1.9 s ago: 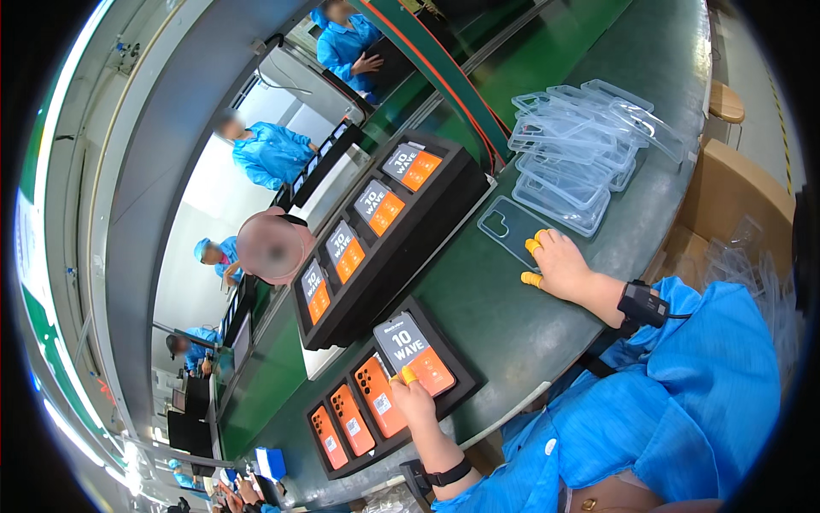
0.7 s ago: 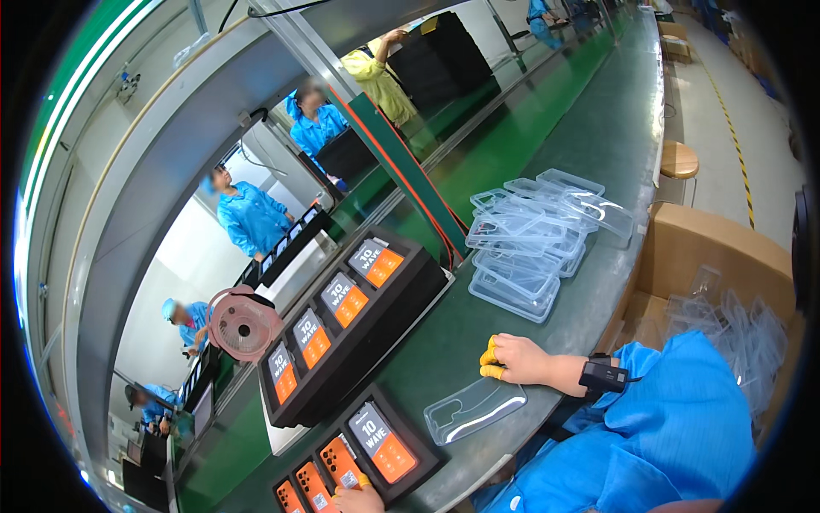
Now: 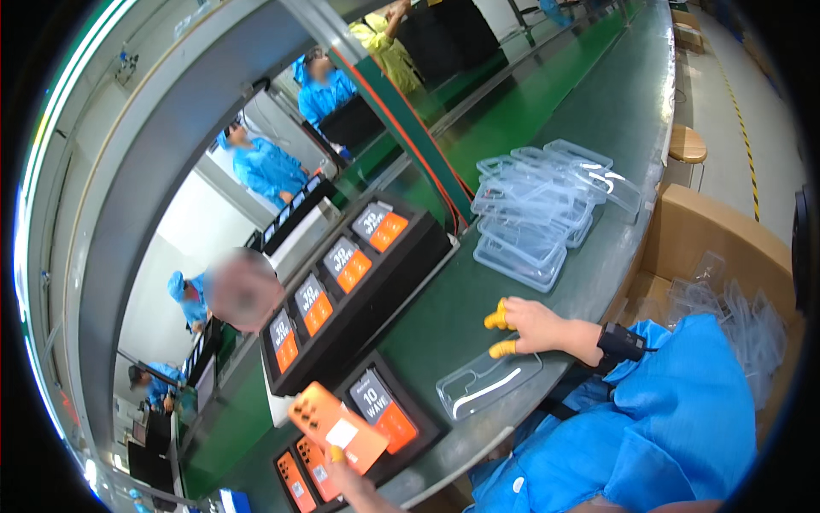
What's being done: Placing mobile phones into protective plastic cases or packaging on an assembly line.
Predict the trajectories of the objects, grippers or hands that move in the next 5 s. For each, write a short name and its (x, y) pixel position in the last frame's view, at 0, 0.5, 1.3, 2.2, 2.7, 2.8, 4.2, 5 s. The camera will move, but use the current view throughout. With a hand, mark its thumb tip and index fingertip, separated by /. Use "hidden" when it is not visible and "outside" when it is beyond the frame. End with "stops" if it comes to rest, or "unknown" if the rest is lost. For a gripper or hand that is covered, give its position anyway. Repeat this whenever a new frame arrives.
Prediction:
orange phone with printed screen film: (338, 427) (464, 372) (492, 352) (474, 378) (468, 374) (472, 371) (350, 439) (350, 439)
orange phone with printed screen film: (315, 468) (315, 468) (315, 468) (315, 468) (315, 468) (315, 468) (317, 457) (330, 408)
clear plastic phone case: (488, 381) (488, 381) (494, 354) (477, 377) (466, 376) (468, 374) hidden hidden
clear plastic phone case: hidden hidden hidden hidden hidden hidden (520, 256) (473, 363)
left hand: (335, 444)/(337, 432) (465, 414)/(436, 387) (471, 404)/(428, 378) (457, 404)/(446, 398) (494, 407)/(480, 396) (486, 409)/(477, 403) (326, 471)/(320, 485) (359, 408)/(353, 411)
right hand: (493, 353)/(489, 330) (484, 375)/(486, 361) (504, 390)/(475, 336) (488, 388)/(487, 346) (476, 391)/(469, 367) (477, 390)/(471, 370) (523, 287)/(518, 273) (496, 386)/(490, 377)

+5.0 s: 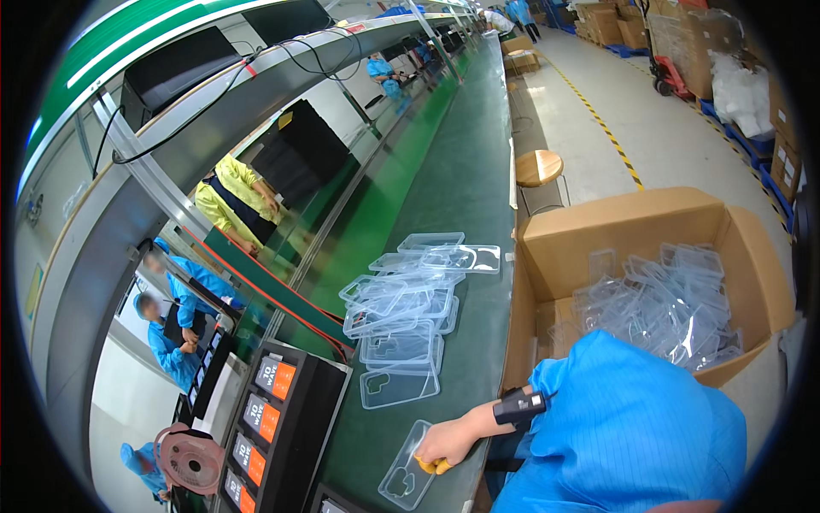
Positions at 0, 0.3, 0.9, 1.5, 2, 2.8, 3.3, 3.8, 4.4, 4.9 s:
orange phone with printed screen film: outside outside (434, 471) (408, 479) (401, 485) (403, 484) (392, 472) (395, 468) outside outside
clear plastic phone case: (410, 464) (421, 465) (421, 465) (415, 480) (401, 487) (404, 484) (393, 471) (397, 467) outside hidden
left hand: outside outside (440, 503)/(390, 481) (447, 506)/(367, 497) (416, 511)/(384, 509) (402, 512)/outside (435, 495)/(406, 487) (438, 483)/(426, 483) outside outside
right hand: (443, 473)/(434, 468) (412, 491)/(393, 474) (456, 467)/(438, 465) (454, 480)/(395, 448) (436, 499)/(383, 452) (412, 487)/(402, 460) (395, 474)/(393, 469) (401, 470)/(396, 465) (413, 461)/(416, 464) (400, 462)/(413, 468)

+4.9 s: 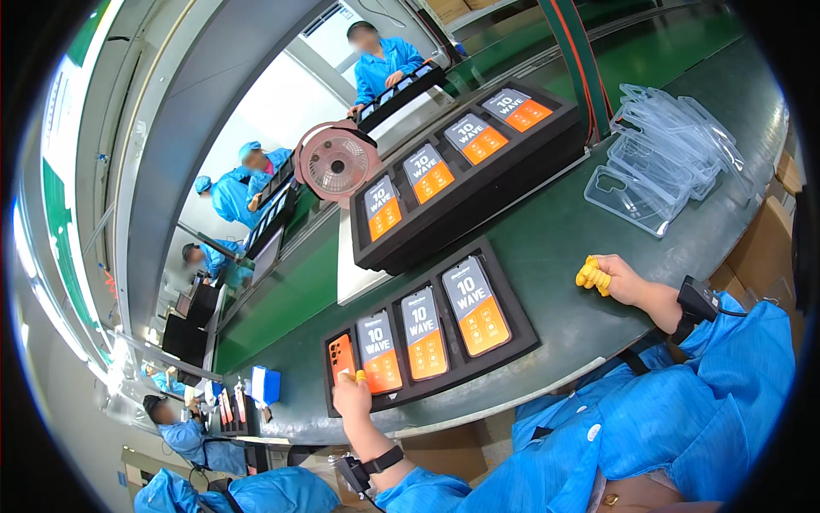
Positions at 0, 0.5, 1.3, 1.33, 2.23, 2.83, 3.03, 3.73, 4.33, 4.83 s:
clear plastic phone case: (627, 203) (627, 203) (627, 203) (627, 203) (627, 203) (633, 197) (615, 216) (608, 268) (608, 268) (618, 270)
left hand: (357, 377)/(348, 380) (459, 352)/(497, 291) (560, 324)/(567, 314) (600, 342)/(604, 331) (594, 379)/(594, 363) (559, 323)/(550, 308) (534, 325)/(525, 309) (582, 307)/(575, 284) (577, 307)/(571, 284) (444, 317)/(416, 304)
right hand: (582, 270)/(581, 286) (548, 326)/(536, 296) (570, 338)/(553, 320) (570, 342)/(552, 324) (578, 378)/(552, 375) (622, 229)/(627, 209) (613, 247)/(618, 240) (629, 105)/(646, 85) (655, 134)/(666, 112) (605, 286)/(598, 267)

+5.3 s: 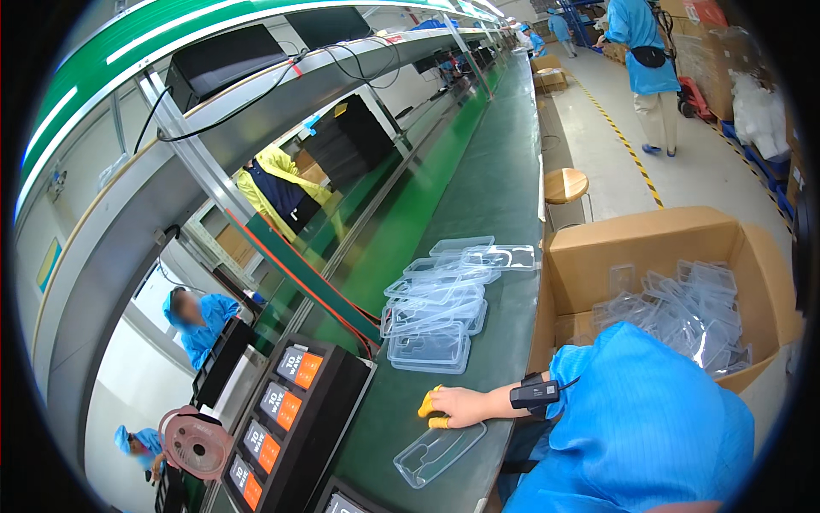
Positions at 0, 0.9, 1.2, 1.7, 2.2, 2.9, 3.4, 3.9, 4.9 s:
orange phone with printed screen film: hidden (357, 507) (390, 446) (436, 461) (429, 472) (432, 472) (428, 476) (409, 461) outside
clear plastic phone case: (439, 451) (439, 451) (439, 451) (434, 462) (430, 469) (435, 470) (433, 475) (408, 459) outside
left hand: outside outside (438, 483)/(388, 469) (453, 489)/(400, 469) (454, 495)/(401, 488) (433, 502)/(410, 499) (418, 504)/(401, 496) (458, 469)/(443, 462) outside
right hand: (432, 427)/(425, 420) (412, 465)/(403, 451) (416, 442)/(414, 431) (462, 461)/(420, 427) (460, 476)/(419, 435) (455, 476)/(411, 438) (447, 473)/(439, 447) (431, 467)/(423, 460) (434, 459)/(424, 460)

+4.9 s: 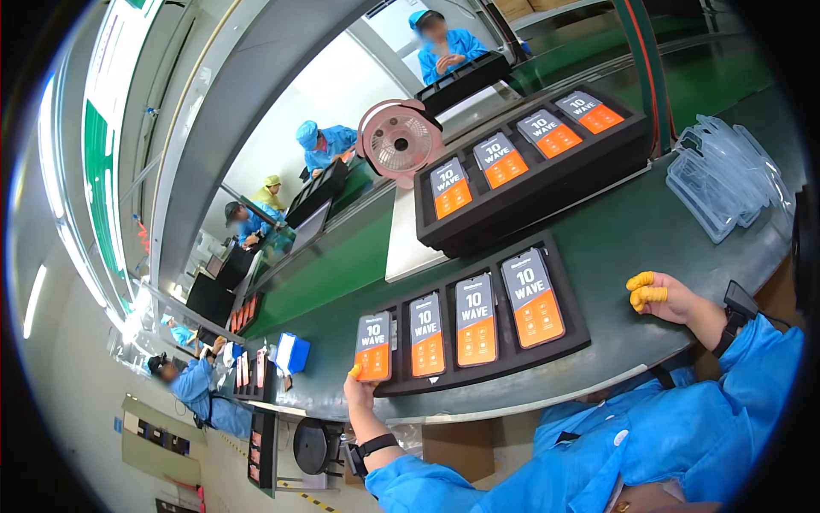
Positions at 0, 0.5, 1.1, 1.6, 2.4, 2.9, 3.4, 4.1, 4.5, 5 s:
orange phone with printed screen film: (532, 298) (532, 298) (532, 298) (532, 298) (568, 283) (576, 103) (583, 100) (591, 97) stops
orange phone with printed screen film: (475, 321) (475, 321) (475, 321) (475, 321) (510, 324) (530, 129) (539, 126) (546, 121) stops
orange phone with printed screen film: (427, 335) (427, 335) (427, 335) (427, 335) (435, 352) (477, 157) (490, 152) (498, 146) stops
orange phone with printed screen film: (374, 346) (368, 322) (372, 350) (379, 350) (355, 370) (410, 190) (438, 181) (445, 176) stops
clear plastic phone case: (374, 346) (367, 322) (372, 349) hidden hidden hidden hidden hidden hidden hidden
clear plastic phone case: (764, 167) (764, 167) (764, 167) (764, 167) (764, 167) (764, 167) (764, 167) (764, 167) (773, 194) (717, 122)
black foam phone tray: (468, 321) (468, 321) (468, 321) (468, 321) (480, 331) (504, 146) (517, 142) (525, 137) stops
left hand: (354, 363)/(364, 358) (356, 343)/(365, 333) (351, 367)/(363, 358) (349, 357)/(338, 365) (324, 396)/(336, 388) (364, 223)/(369, 217) (389, 218)/(393, 224) (535, 272)/(509, 256) (529, 274)/(507, 260) (521, 274)/(502, 261)
right hand: (641, 292)/(631, 286) (635, 289)/(622, 285) (631, 293)/(618, 291) (629, 295)/(617, 289) (600, 294)/(604, 266) (610, 95)/(614, 88) (619, 97)/(620, 89) (679, 207)/(687, 183) (779, 220)/(786, 200) (757, 152)/(759, 138)

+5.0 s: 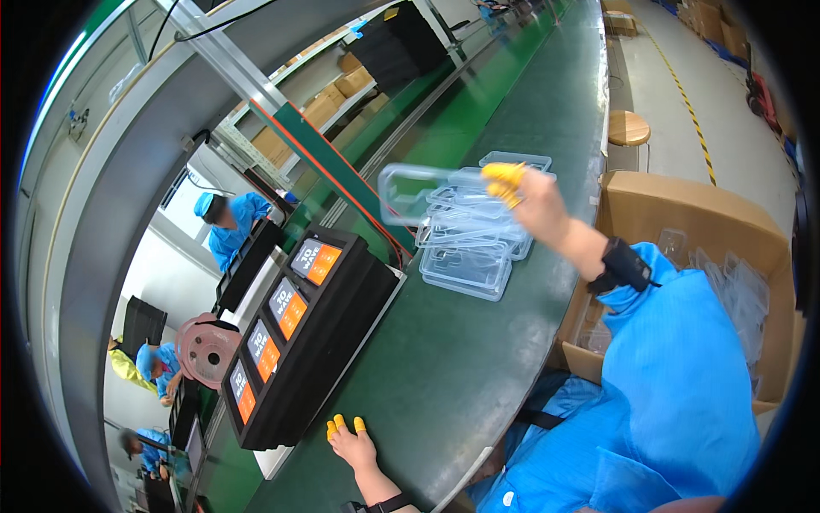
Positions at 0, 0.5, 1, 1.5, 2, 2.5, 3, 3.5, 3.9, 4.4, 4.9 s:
clear plastic phone case: (442, 196) (447, 299) (447, 299) (447, 299) (439, 309) (435, 323) (411, 400) (419, 400) (421, 406) (425, 399) (426, 394)
left hand: (358, 423)/(338, 421) (358, 424)/(340, 421) (359, 424)/(339, 422) (367, 412)/(346, 409) (364, 414)/(335, 417) (373, 418)/(349, 418) (383, 414)/(366, 411) (380, 419)/(375, 419) (394, 408)/(384, 412) (390, 404)/(376, 402) (396, 409)/(379, 405)
right hand: (494, 192)/(491, 175) (476, 191)/(478, 163) (507, 198)/(518, 176) (503, 174)/(515, 151) (430, 334)/(424, 326) (425, 351)/(418, 338) (413, 404)/(407, 394) (414, 375)/(416, 360) (407, 390)/(408, 378) (425, 381)/(434, 366) (416, 332)/(418, 330)

